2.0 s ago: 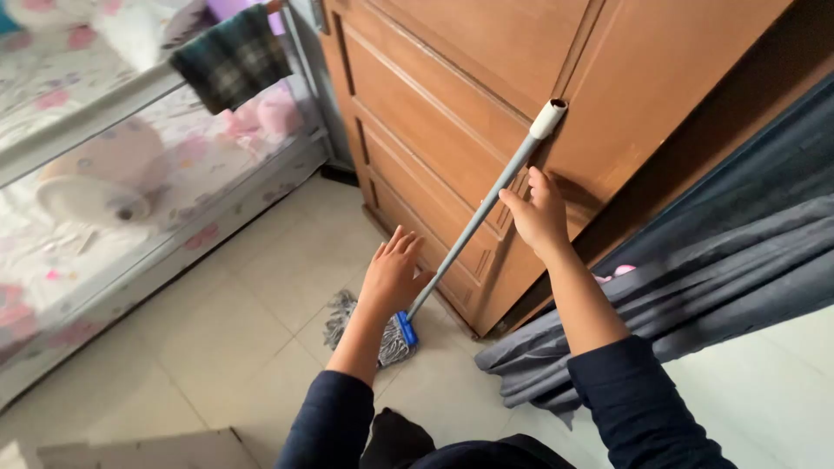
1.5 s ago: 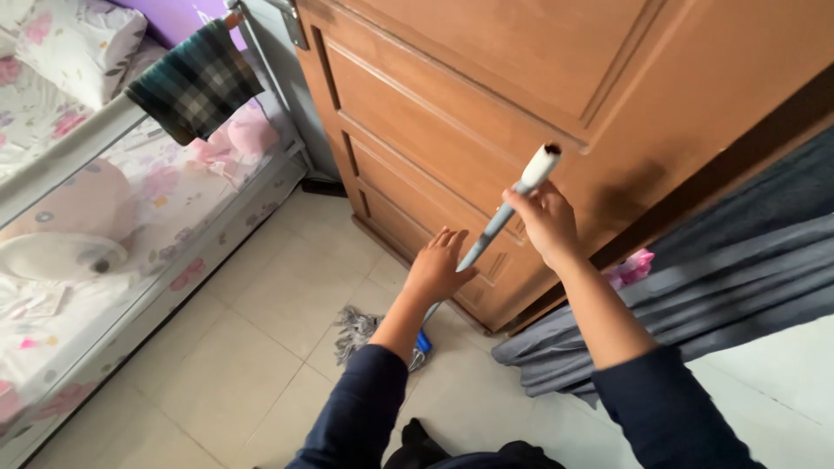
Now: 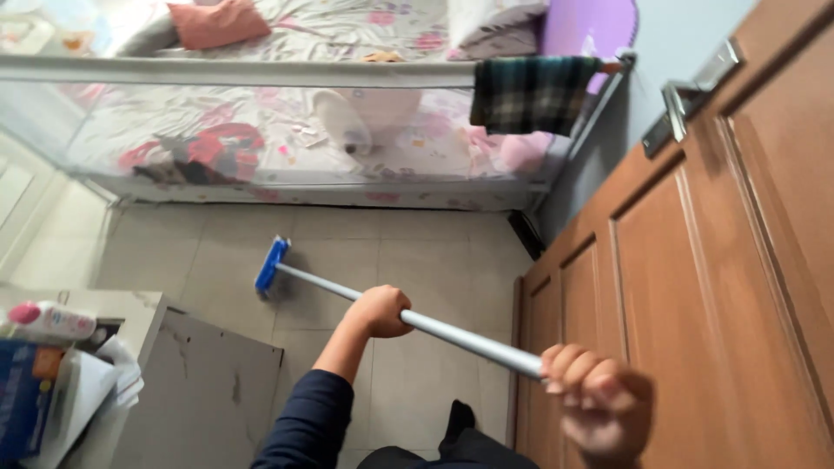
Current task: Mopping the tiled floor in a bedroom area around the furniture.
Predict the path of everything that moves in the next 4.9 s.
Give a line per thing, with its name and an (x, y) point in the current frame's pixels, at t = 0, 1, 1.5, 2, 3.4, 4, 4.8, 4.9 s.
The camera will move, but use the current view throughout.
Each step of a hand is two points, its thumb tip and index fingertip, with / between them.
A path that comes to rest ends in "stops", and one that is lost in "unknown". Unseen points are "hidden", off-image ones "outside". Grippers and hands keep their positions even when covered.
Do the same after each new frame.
string mop with grey handle and blue clamp: (354, 296) (345, 316) (291, 273) (198, 223) (324, 255) (287, 237) (201, 198) (203, 198)
left hand: (405, 326)/(399, 324) (401, 340)/(387, 342) (346, 287)/(341, 283) (242, 235)/(232, 219) (366, 243)/(365, 255) (335, 237)/(328, 241) (251, 205)/(240, 210) (253, 207)/(244, 209)
right hand: (587, 386)/(595, 413) (428, 376)/(425, 351) (370, 286)/(361, 270) (186, 202)/(193, 197) (337, 220)/(354, 220) (303, 202)/(306, 192) (176, 156)/(187, 158) (189, 159)/(193, 157)

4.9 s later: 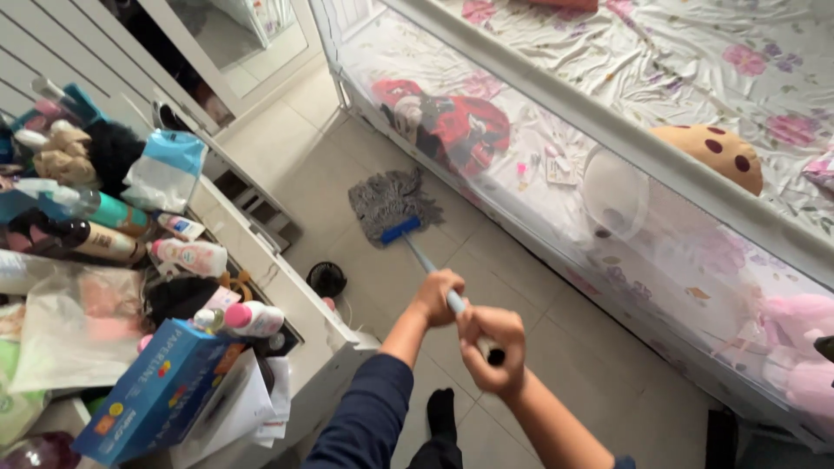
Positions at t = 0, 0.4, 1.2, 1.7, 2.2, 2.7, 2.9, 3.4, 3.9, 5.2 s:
string mop with grey handle and blue clamp: (425, 261) (458, 305) (452, 253) (450, 269) (473, 317) (478, 304) (454, 286) (390, 221) (397, 238) (377, 233)
left hand: (464, 301)/(455, 298) (502, 359)/(485, 359) (480, 280)/(475, 282) (489, 305)/(479, 305) (530, 358)/(517, 361) (544, 348)/(537, 349) (509, 327)/(505, 329) (428, 258)/(424, 260) (436, 279)/(437, 279) (421, 272)/(410, 266)
right hand: (465, 349)/(474, 354) (511, 430)/(528, 426) (509, 327)/(518, 329) (523, 351)/(533, 357) (569, 430)/(566, 416) (590, 413)/(596, 364) (559, 389)/(557, 353) (446, 282)/(445, 278) (458, 314)/(458, 293) (424, 284)/(432, 295)

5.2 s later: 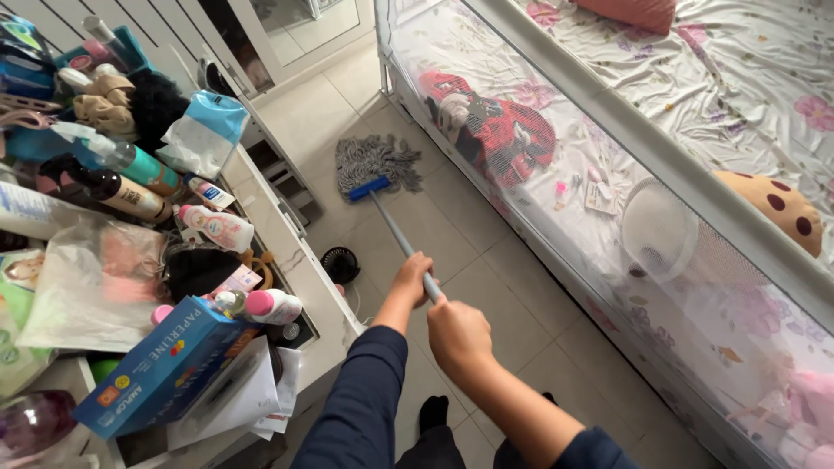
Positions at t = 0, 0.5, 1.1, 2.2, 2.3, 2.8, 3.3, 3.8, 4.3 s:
string mop with grey handle and blue clamp: (400, 238) (440, 303) (461, 305) (430, 283) (436, 294) (424, 309) (407, 262) (417, 281) (435, 277)
left hand: (436, 283)/(427, 276) (483, 370)/(476, 366) (518, 350)/(512, 355) (487, 346)/(468, 344) (491, 358)/(471, 356) (448, 362)/(439, 361) (419, 310)/(416, 305) (430, 336)/(422, 337) (443, 335)/(435, 330)
right hand: (444, 305)/(449, 317) (519, 426)/(508, 393) (581, 407)/(563, 376) (512, 424)/(497, 371) (485, 447)/(499, 399) outside (414, 380)/(433, 391) (405, 424)/(425, 437) (418, 405)/(444, 418)

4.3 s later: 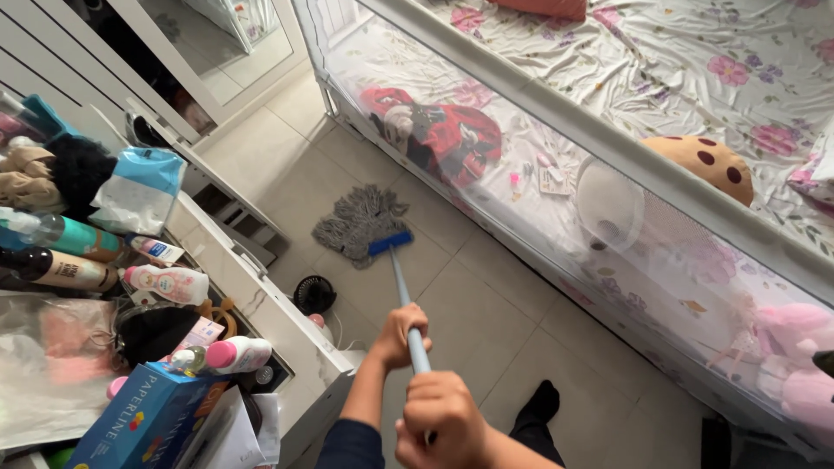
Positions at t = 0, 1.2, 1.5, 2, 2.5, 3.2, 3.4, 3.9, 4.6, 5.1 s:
string mop with grey handle and blue clamp: (403, 289) (416, 286) (426, 309) (425, 268) (427, 248) (535, 392) (593, 459) outside (545, 385) outside
left hand: (426, 344)/(417, 341) (447, 325)/(434, 327) (459, 348)/(447, 349) (445, 323)/(435, 322) (435, 293)/(431, 294) (545, 416)/(537, 418) outside outside (543, 409)/(535, 405) outside
right hand: (404, 429)/(431, 437) (443, 386)/(471, 405) (471, 420)/(506, 437) (461, 405)/(483, 410) (459, 348)/(481, 358) outside outside outside outside outside

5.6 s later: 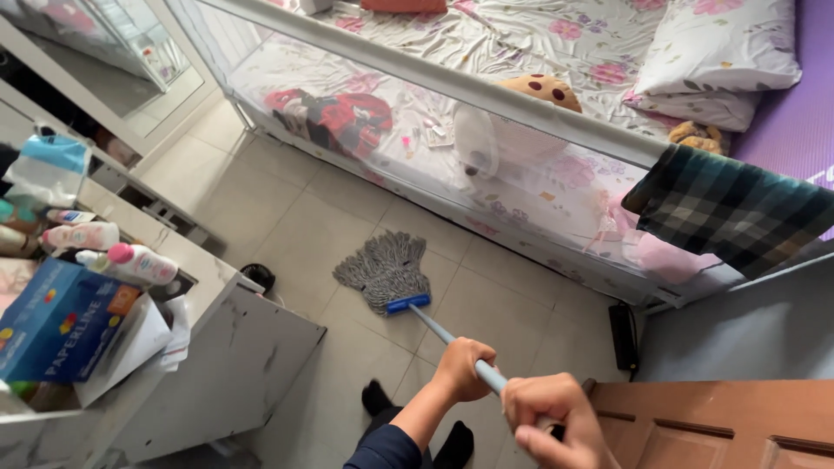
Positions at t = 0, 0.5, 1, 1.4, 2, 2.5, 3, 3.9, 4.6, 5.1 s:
string mop with grey handle and blue clamp: (439, 331) (398, 322) (332, 311) (280, 374) outside outside outside (350, 408) outside outside
left hand: (490, 372)/(477, 377) (442, 369)/(434, 369) (346, 368)/(342, 363) (299, 416)/(293, 413) outside outside outside (375, 440)/(369, 437) outside outside
right hand: (522, 442)/(542, 444) (437, 467)/(447, 459) (269, 462)/(274, 465) outside outside outside outside outside outside outside

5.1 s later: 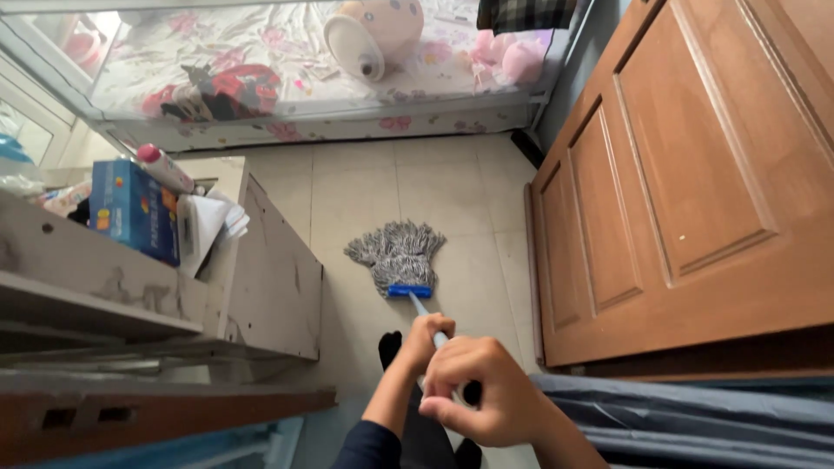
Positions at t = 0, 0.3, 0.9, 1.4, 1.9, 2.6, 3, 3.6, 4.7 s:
string mop with grey handle and blue clamp: (421, 309) (409, 307) (391, 226) (391, 162) (401, 169) (437, 259) (456, 293) (452, 215) (450, 169)
left hand: (449, 345)/(446, 343) (433, 336)/(429, 336) (406, 278)/(401, 273) (401, 219)/(398, 213) (412, 225)/(406, 218) (448, 301)/(440, 300) (470, 337)/(464, 334) (466, 274)/(461, 268) (471, 228)/(465, 223)
right hand: (429, 410)/(454, 415) (402, 395)/(439, 401) (359, 292)/(377, 298) (362, 211)/(377, 217) (380, 223)/(393, 231) (432, 333)/(454, 349) (462, 382)/(487, 402) (456, 277)/(475, 284) (463, 206)/(479, 215)

